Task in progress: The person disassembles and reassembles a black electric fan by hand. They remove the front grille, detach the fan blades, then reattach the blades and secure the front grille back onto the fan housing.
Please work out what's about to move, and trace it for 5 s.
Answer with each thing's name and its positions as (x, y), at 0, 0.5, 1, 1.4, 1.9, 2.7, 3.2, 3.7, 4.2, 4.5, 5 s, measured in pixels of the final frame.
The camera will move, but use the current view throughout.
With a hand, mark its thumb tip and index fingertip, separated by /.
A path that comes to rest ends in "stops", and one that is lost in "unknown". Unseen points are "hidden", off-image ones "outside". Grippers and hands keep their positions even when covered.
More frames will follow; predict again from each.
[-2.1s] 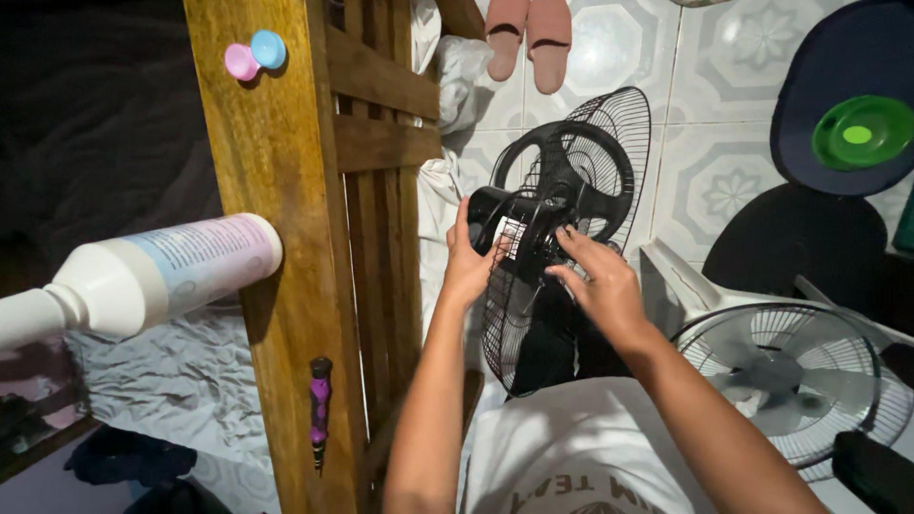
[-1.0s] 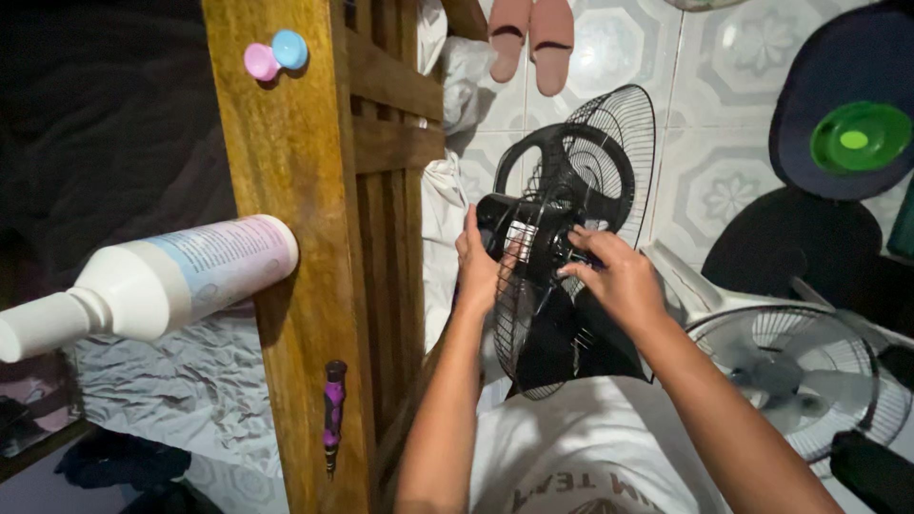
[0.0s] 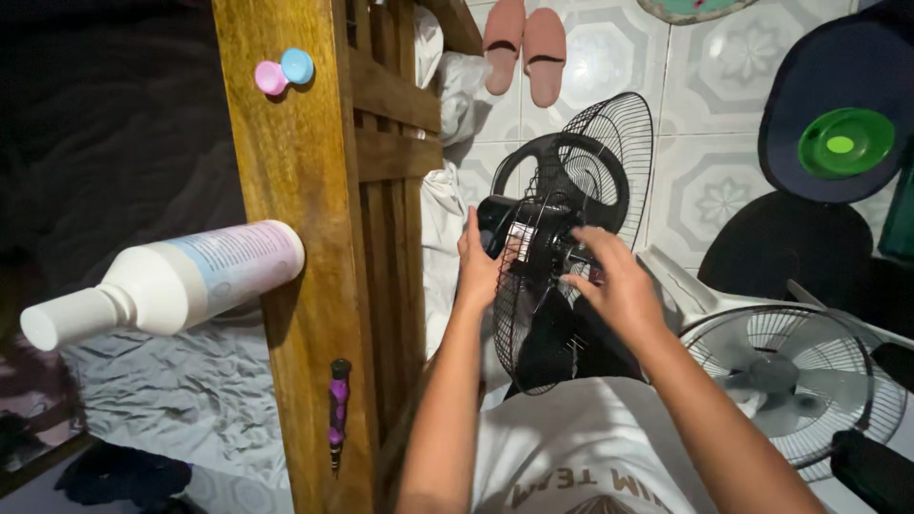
black electric fan with rear wire grille: (540, 240) (536, 237) (539, 240) (541, 239) (534, 238) (539, 236) (541, 238) (538, 235) (540, 234) (539, 235) (558, 264)
black grille lock nut: (567, 251) (568, 247) (566, 251) (570, 253) (563, 251) (572, 255) (571, 250) (564, 245) (566, 246) (566, 254) (587, 281)
left hand: (519, 246)/(468, 208) (515, 242)/(467, 205) (515, 243)/(471, 209) (514, 243)/(469, 206) (505, 251)/(467, 207) (520, 237)/(469, 203) (521, 242)/(473, 202) (519, 240)/(468, 199) (519, 240)/(467, 202) (514, 232)/(466, 201) (622, 372)/(624, 323)
right hand: (564, 277)/(579, 232) (562, 267)/(578, 233) (559, 260)/(581, 252) (569, 271)/(574, 236) (561, 266)/(577, 235) (566, 281)/(582, 228) (564, 267)/(592, 248) (561, 247)/(573, 266) (571, 229)/(562, 277) (584, 218)/(572, 269) (726, 360)/(706, 349)

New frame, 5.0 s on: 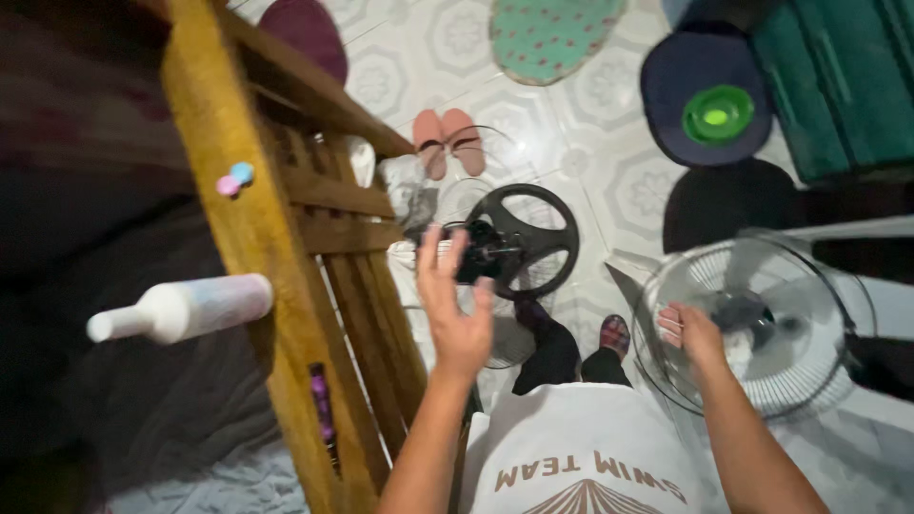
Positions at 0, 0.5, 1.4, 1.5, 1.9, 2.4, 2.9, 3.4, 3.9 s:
translucent gray fan blade: (743, 317) (743, 317) (772, 315) (781, 315) (666, 290) (539, 274) (526, 263) stops
left hand: (483, 282)/(460, 242) (685, 361)/(689, 331) (707, 350)/(703, 322) (712, 351)/(706, 315) (629, 392)/(624, 351) (465, 346)/(414, 316) (467, 326)/(436, 297) (456, 322)/(428, 299) (455, 321)/(429, 298)
right hand: (684, 305)/(668, 304) (745, 386)/(756, 382) (742, 330)/(787, 296) (750, 332)/(804, 297) (653, 321)/(687, 266) (547, 307)/(536, 254) (538, 290)/(520, 238) (546, 282)/(531, 228) (543, 287)/(523, 237)

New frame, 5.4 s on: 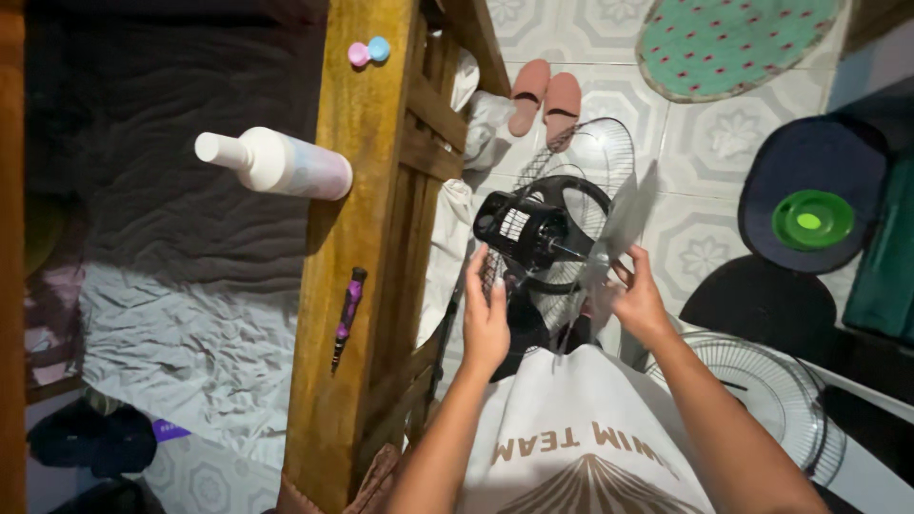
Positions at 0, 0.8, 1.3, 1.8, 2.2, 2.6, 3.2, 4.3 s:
black electric fan with rear wire grille: (528, 233) (517, 227) (519, 227) (519, 228) (515, 226) (547, 229) stops
translucent gray fan blade: (603, 264) (595, 261) (580, 256) (564, 253) (558, 245) (574, 246) (607, 256) (597, 248)
left hand: (498, 281)/(482, 247) (493, 279)/(475, 243) (495, 279)/(478, 245) (499, 277)/(479, 242) (458, 244)/(462, 220) (526, 223)/(477, 194) stops
right hand: (598, 292)/(622, 245) (596, 284)/(620, 246) (588, 288)/(593, 243) (567, 280)/(573, 231) (563, 277)/(567, 229) (574, 274)/(588, 227) (594, 287)/(613, 240) (595, 267)/(603, 243)

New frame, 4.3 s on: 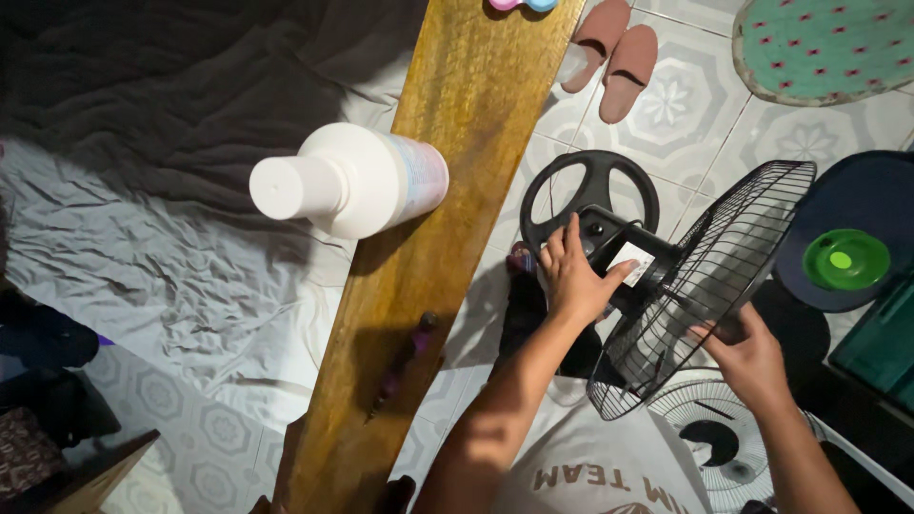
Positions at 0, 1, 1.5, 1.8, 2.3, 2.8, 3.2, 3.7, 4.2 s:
black electric fan with rear wire grille: (646, 268) (642, 258) (642, 258) (642, 258) (644, 249) (656, 260) (672, 268) (672, 268) (695, 273)
translucent gray fan blade: (700, 307) (691, 313) (705, 295) (703, 286) (702, 293) (707, 296) (699, 308) (683, 298) (701, 302)
left hand: (634, 267)/(569, 216) (722, 442)/(699, 385) (705, 348)/(688, 303) (676, 344)/(667, 303) (648, 316)/(657, 296) (670, 313)/(674, 303) (650, 356)/(667, 346) (734, 319)/(697, 233) (805, 385)/(785, 283)
right hand: (694, 331)/(706, 303) (681, 346)/(717, 314) (718, 322)/(736, 268) (710, 307)/(728, 268) (715, 313)/(722, 277) (717, 321)/(731, 289) (716, 325)/(735, 283) (702, 290)/(722, 266) (695, 301)/(709, 273)

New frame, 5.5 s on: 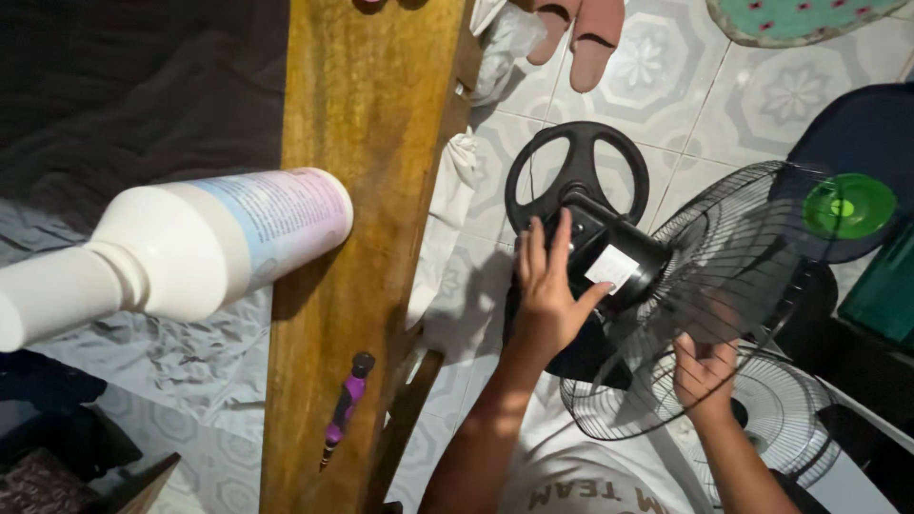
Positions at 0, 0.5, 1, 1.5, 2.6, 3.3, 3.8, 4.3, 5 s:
translucent gray fan blade: (693, 307) (693, 307) (693, 309) (743, 350) (731, 342) (708, 323) (710, 321) (707, 315) (688, 308)
right hand: (679, 334)/(703, 303) (687, 326)/(710, 290) (676, 328)/(685, 298) (757, 361)/(764, 319) (776, 336)/(717, 297) (740, 315)/(715, 295) (723, 315)/(708, 294) (718, 310)/(707, 288) (697, 300)/(684, 281)

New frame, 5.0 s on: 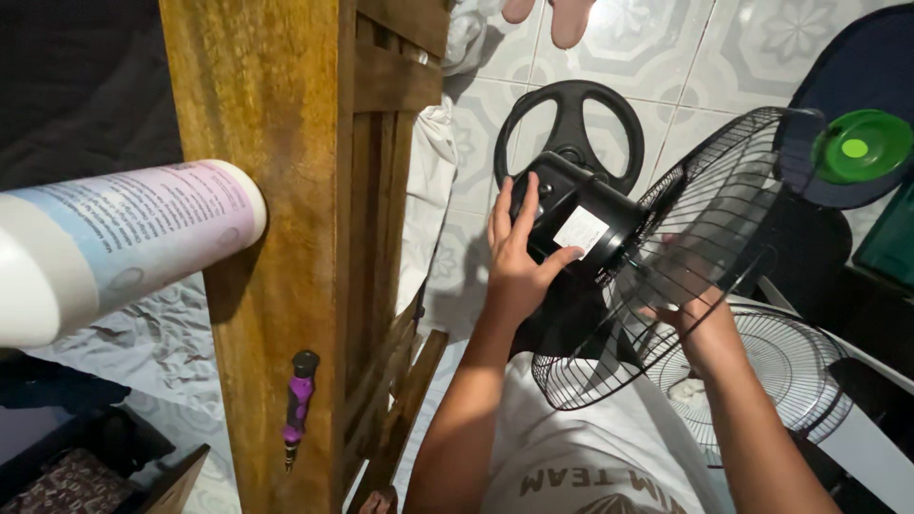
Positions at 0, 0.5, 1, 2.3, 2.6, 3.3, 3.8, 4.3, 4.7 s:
black electric fan with rear wire grille: (600, 231) (587, 226) (589, 228) (661, 320) (664, 320) (652, 329) (647, 323) (644, 337) (633, 297)
translucent gray fan blade: (667, 277) (665, 277) (653, 270) (620, 257) (645, 277) (618, 264) (668, 299) (648, 288) (648, 279)
left hand: (580, 253)/(532, 178) (572, 249)/(523, 174) (570, 251)/(520, 177) (660, 358)/(633, 293) (658, 361)/(629, 294) (656, 366)/(620, 289) (608, 342)/(585, 278) (621, 354)/(621, 296) (607, 342)/(609, 289)
right hand: (675, 268)/(663, 248) (675, 284)/(663, 276) (661, 268)/(651, 264) (673, 238)/(625, 282) (680, 279)/(692, 260) (662, 249)/(623, 274) (638, 345)/(708, 282) (636, 327)/(692, 265) (629, 310)/(686, 252)

